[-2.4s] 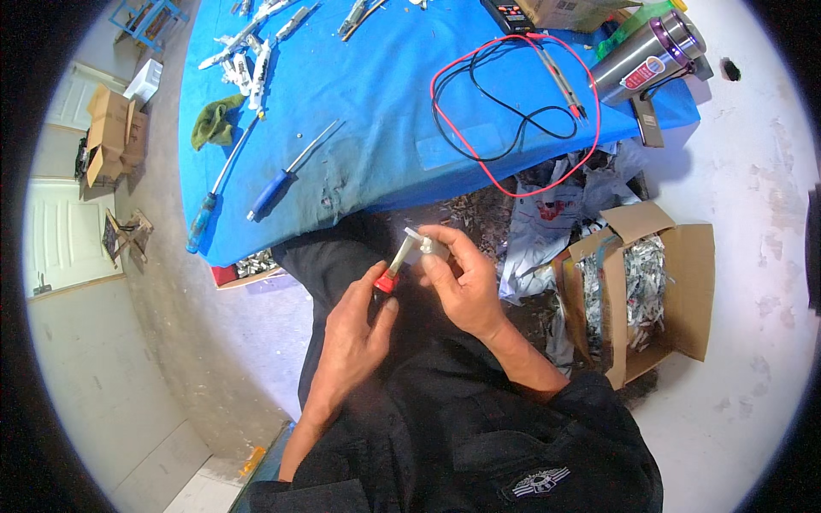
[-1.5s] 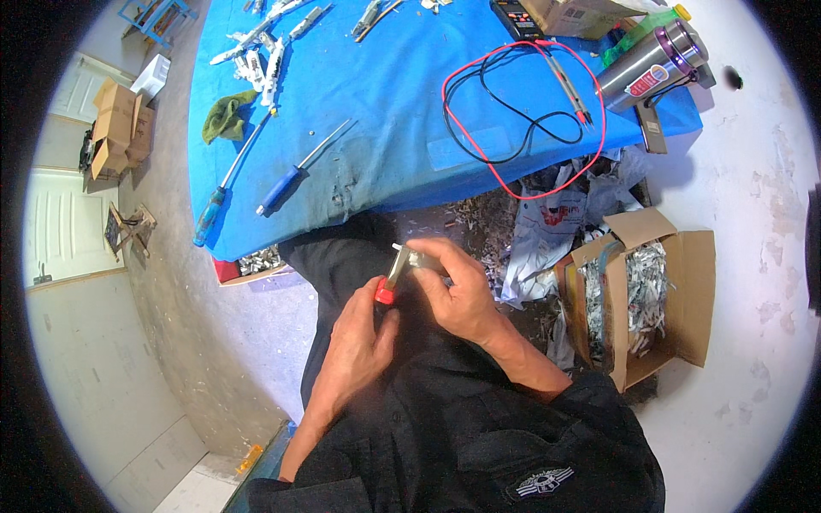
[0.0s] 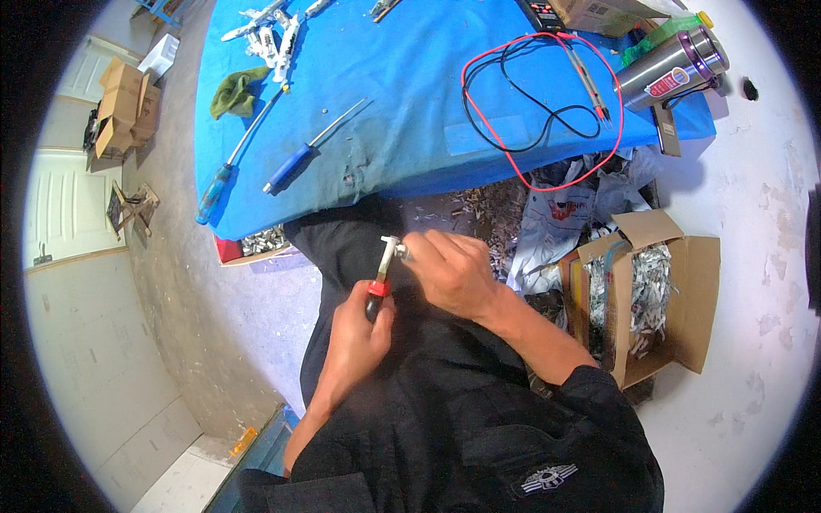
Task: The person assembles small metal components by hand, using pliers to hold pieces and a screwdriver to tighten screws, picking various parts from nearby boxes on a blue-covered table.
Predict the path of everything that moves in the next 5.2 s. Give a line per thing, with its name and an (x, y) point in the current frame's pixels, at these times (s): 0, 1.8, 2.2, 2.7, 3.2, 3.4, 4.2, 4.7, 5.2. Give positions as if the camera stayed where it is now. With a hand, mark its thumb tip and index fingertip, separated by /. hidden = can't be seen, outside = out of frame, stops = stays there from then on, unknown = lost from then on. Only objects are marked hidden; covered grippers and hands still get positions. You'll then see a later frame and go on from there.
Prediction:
red and black pliers: (378, 289) (376, 281) (372, 280) (261, 216) (283, 188) (283, 190) (278, 201) (262, 206) (259, 225)
small silver metal motor: (404, 251) (436, 247) (437, 237) (436, 199) (369, 151) (354, 153) (363, 153) (356, 154) (349, 156)
dark blue-handled screwdriver: (308, 150) (308, 150) (308, 150) (308, 150) (308, 150) (308, 150) (308, 150) (298, 165) (342, 116)
left hand: (385, 304)/(385, 295) (376, 299)/(365, 256) (375, 299)/(363, 257) (272, 227)/(257, 207) (285, 201)/(273, 183) (281, 201)/(272, 182) (279, 218)/(269, 196) (273, 214)/(266, 208) (275, 221)/(270, 220)
right hand: (407, 262)/(412, 245) (440, 258)/(417, 235) (445, 238)/(423, 229) (426, 213)/(424, 194) (374, 162)/(373, 145) (361, 160)/(361, 145) (373, 167)/(371, 139) (314, 179)/(293, 164) (346, 138)/(340, 106)

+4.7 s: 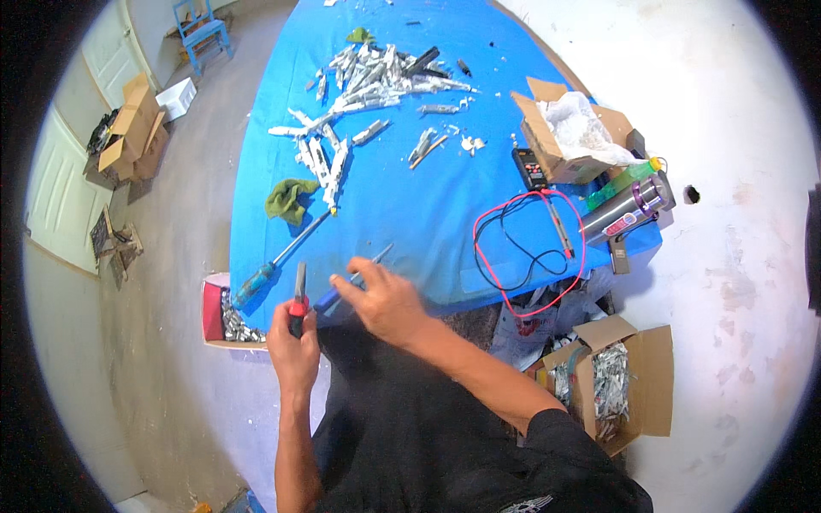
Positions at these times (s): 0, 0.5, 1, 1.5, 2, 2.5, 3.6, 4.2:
red and black pliers: (299, 307) (300, 323) (324, 322) (320, 278) stops
dark blue-handled screwdriver: (349, 282) (411, 260) (444, 296) (436, 299) (420, 291) (438, 237) (344, 193) (344, 193)
large teal-handled screwdriver: (262, 276) (262, 276) (262, 276) (262, 276) (262, 276) (262, 276) (268, 304) (452, 262)
left hand: (309, 315)/(302, 308) (315, 323)/(309, 321) (332, 328)/(320, 321) (334, 289)/(313, 268) (334, 297)/(322, 280) (293, 299)/(280, 284) (261, 327)/(250, 313) (330, 330)/(302, 302)
right hand: (356, 295)/(340, 279) (404, 274)/(407, 250) (445, 305)/(448, 283) (443, 309)/(445, 289) (425, 300)/(424, 281) (452, 232)/(450, 223) (346, 228)/(345, 212) (430, 289)/(435, 242)

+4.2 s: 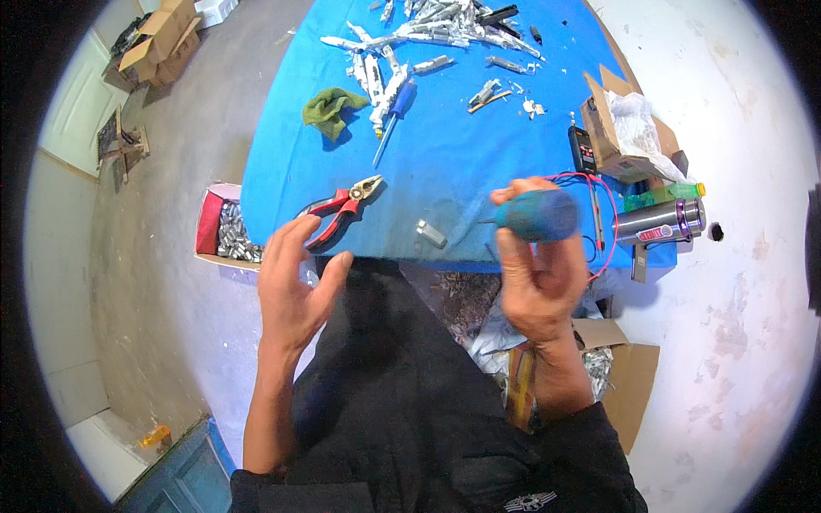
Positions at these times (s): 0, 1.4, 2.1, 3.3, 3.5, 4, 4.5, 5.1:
large teal-handled screwdriver: (520, 215) (544, 213) (519, 208) (508, 214) (499, 209) (490, 209) (485, 200) (463, 198)
left hand: (348, 263)/(323, 225) (410, 228)/(413, 218) (415, 241)/(415, 220) (415, 240)/(416, 225) (414, 241)/(415, 225) (395, 238)/(393, 226) (331, 234)/(311, 205) (324, 239)/(307, 215)
right hand: (486, 240)/(510, 188) (533, 224)/(546, 187) (503, 218)/(519, 178) (484, 227)/(501, 192) (466, 223)/(485, 191) (456, 227)/(472, 193) (459, 223)/(468, 186) (441, 221)/(453, 186)

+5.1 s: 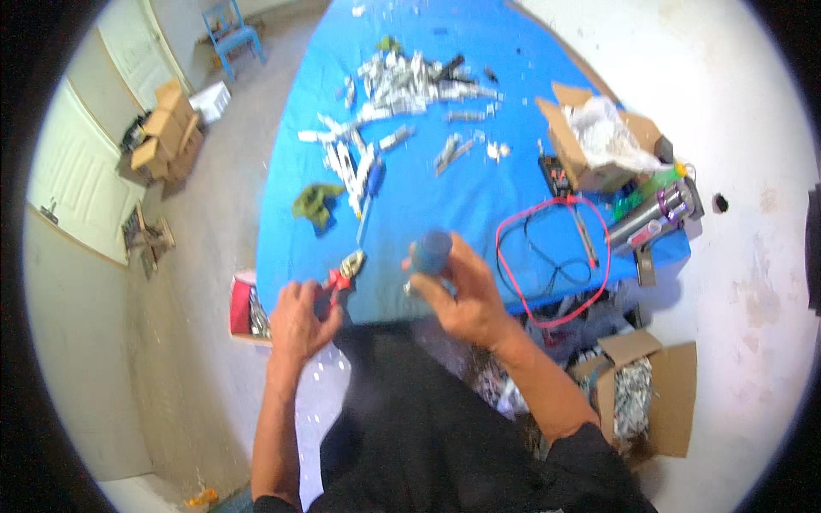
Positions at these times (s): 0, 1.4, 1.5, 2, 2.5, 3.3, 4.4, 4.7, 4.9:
red and black pliers: (337, 280) (383, 251) (383, 251) (366, 224) (312, 179) (297, 197) (307, 270) (326, 277) (326, 280)
large teal-handled screwdriver: (427, 258) (418, 252) (419, 253) (409, 248) (410, 243) (412, 237) (517, 234) (438, 274) (413, 265)
left hand: (333, 308)/(316, 290) (370, 301)/(359, 235) (370, 300)/(360, 234) (355, 290)/(337, 210) (274, 261)/(255, 190) (314, 273)/(261, 181) (312, 292)/(297, 268) (331, 297)/(312, 273) (329, 299)/(310, 273)
right hand: (413, 281)/(416, 250) (403, 269)/(405, 242) (394, 268)/(397, 243) (369, 255)/(385, 254) (376, 250)/(387, 250) (378, 242)/(385, 238) (474, 239)/(491, 250) (418, 279)/(443, 277) (397, 271)/(425, 265)

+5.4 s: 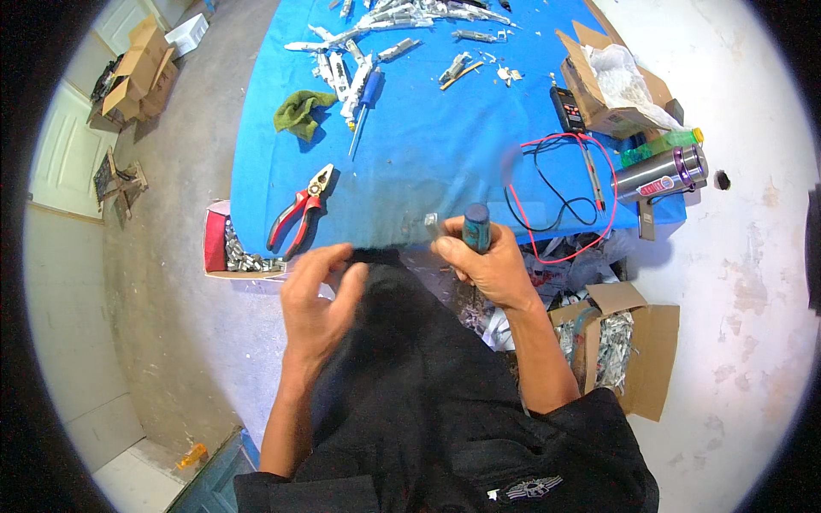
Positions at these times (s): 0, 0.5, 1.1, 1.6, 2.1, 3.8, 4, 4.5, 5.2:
small silver metal motor: (434, 223) (438, 287) (422, 290) (428, 291) (437, 292) (451, 303) (389, 304) (293, 353) hidden
large teal-handled screwdriver: (477, 239) (480, 290) (502, 280) (500, 289) (495, 295) (488, 300) (472, 296) (470, 280) (435, 270)
left hand: (355, 270)/(345, 250) (418, 290)/(417, 274) (401, 282)/(409, 278) (414, 293)/(411, 279) (428, 304)/(420, 278) (440, 309)/(437, 295) (375, 307)/(376, 300) (293, 351)/(295, 356) (311, 339)/(315, 339)
right hand: (436, 242)/(436, 236) (436, 299)/(430, 282) (455, 278)/(454, 271) (456, 297)/(455, 271) (446, 304)/(445, 280) (455, 310)/(456, 295) (445, 306)/(446, 292) (455, 287)/(461, 272) (437, 278)/(443, 254)

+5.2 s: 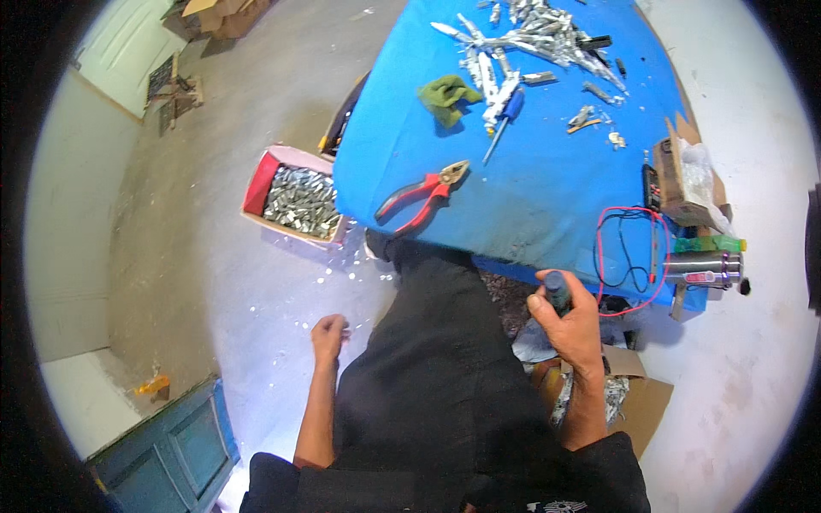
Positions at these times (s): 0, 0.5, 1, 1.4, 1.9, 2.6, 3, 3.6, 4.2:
large teal-handled screwdriver: (558, 296) (536, 244) (548, 227) (560, 217) stops
left hand: (340, 317)/(342, 318) (317, 246)/(319, 243) (383, 159)/(378, 150) (377, 125)/(369, 113) (380, 129)/(370, 119) (393, 128)/(381, 118) (398, 126)/(384, 119) (389, 124)/(377, 114) (379, 126)/(368, 116)
right hand: (530, 301)/(539, 281) (542, 257)/(525, 232) (550, 237)/(538, 215) (555, 219)/(549, 202) (507, 191)/(510, 188) (461, 93)/(468, 101) (389, 114)/(386, 105) (532, 147)/(531, 145) (509, 112)/(518, 110)

